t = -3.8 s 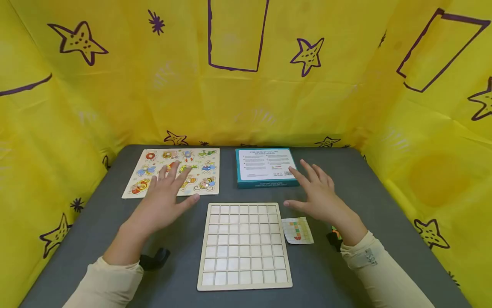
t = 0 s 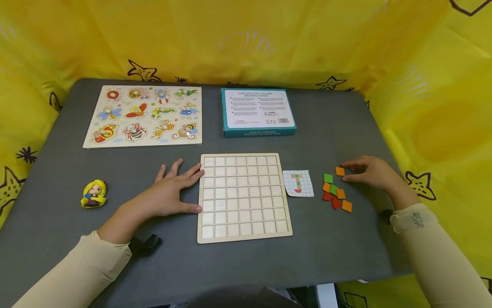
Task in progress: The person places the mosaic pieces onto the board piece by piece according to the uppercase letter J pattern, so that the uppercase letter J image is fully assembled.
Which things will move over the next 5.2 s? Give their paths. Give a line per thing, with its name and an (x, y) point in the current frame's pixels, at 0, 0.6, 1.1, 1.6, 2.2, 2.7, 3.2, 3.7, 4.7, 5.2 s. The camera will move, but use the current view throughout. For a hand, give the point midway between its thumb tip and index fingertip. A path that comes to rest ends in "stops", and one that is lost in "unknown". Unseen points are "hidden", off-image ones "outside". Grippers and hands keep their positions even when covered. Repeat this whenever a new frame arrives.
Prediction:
orange square tile: (340, 171) (340, 172) (338, 168) (257, 165) (233, 170) stops
orange square tile: (347, 206) (347, 206) (347, 206) (347, 206) (347, 206) (347, 206) (347, 206) (347, 206) (349, 204) (297, 179)
right hand: (341, 173) (344, 174) (339, 171) (259, 168) (232, 173) (230, 175) (275, 165) (341, 190) (351, 210) (300, 185)

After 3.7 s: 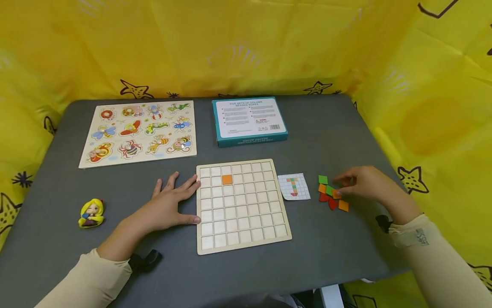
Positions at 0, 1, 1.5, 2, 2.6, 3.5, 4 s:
orange square tile: (344, 205) (343, 203) (291, 182) (252, 175) (248, 176) stops
right hand: (334, 190) (346, 208) (294, 187) (254, 177) (250, 179) (322, 162) (328, 180)

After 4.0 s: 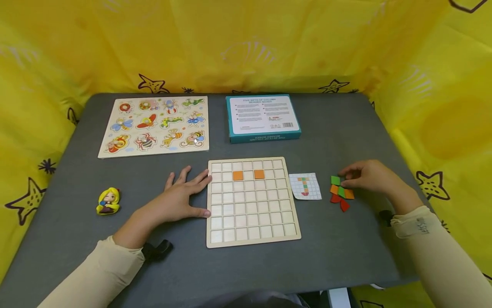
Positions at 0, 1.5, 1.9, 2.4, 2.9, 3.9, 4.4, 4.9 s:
green square tile: (335, 180) (296, 170) (254, 172) (248, 174) stops
orange square tile: (349, 194) (349, 194) (349, 194) (349, 194) (349, 194) (349, 194) (347, 194) (322, 184)
right hand: (340, 182) (300, 174) (257, 174) (250, 177) (266, 171) (353, 197) (352, 198) (326, 190)

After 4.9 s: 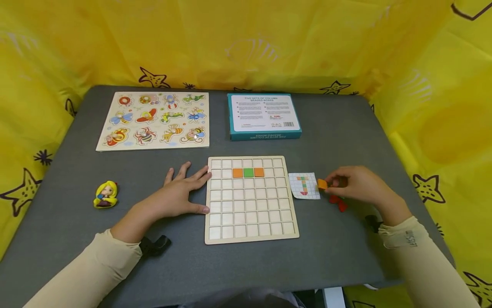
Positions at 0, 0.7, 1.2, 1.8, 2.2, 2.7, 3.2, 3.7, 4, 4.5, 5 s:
orange square tile: (322, 184) (251, 181) stops
green square tile: (341, 191) (341, 191) (341, 191) (341, 191) (341, 191) (341, 191) (342, 191) (342, 189) (337, 185) (269, 190) (252, 192)
right hand: (326, 189) (255, 183) (253, 185) (273, 178) (331, 181) (343, 197) (346, 196) (347, 196) (340, 192) (275, 193) (258, 194)

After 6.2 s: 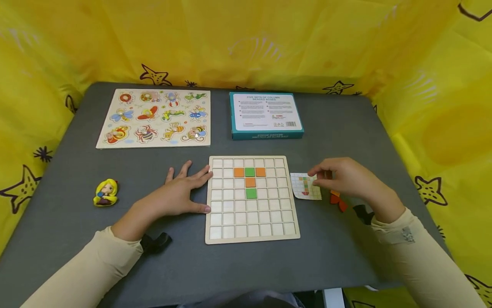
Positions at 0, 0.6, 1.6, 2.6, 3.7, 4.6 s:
orange square tile: (335, 192) (336, 191) (338, 190) (254, 205) stops
right hand: (311, 182) (341, 194) (341, 196) (258, 209) (296, 193) (346, 212)

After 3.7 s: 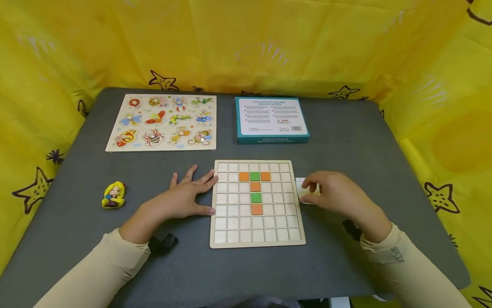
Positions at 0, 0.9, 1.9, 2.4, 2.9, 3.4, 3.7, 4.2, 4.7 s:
red quarter-circle tile: hidden (350, 211) (351, 210) (350, 209) (350, 209) (310, 210) (265, 217) (258, 220) (258, 220)
right hand: (301, 198) (353, 218) (350, 215) (352, 215) (352, 215) (310, 218) (266, 223) (257, 225) (258, 226)

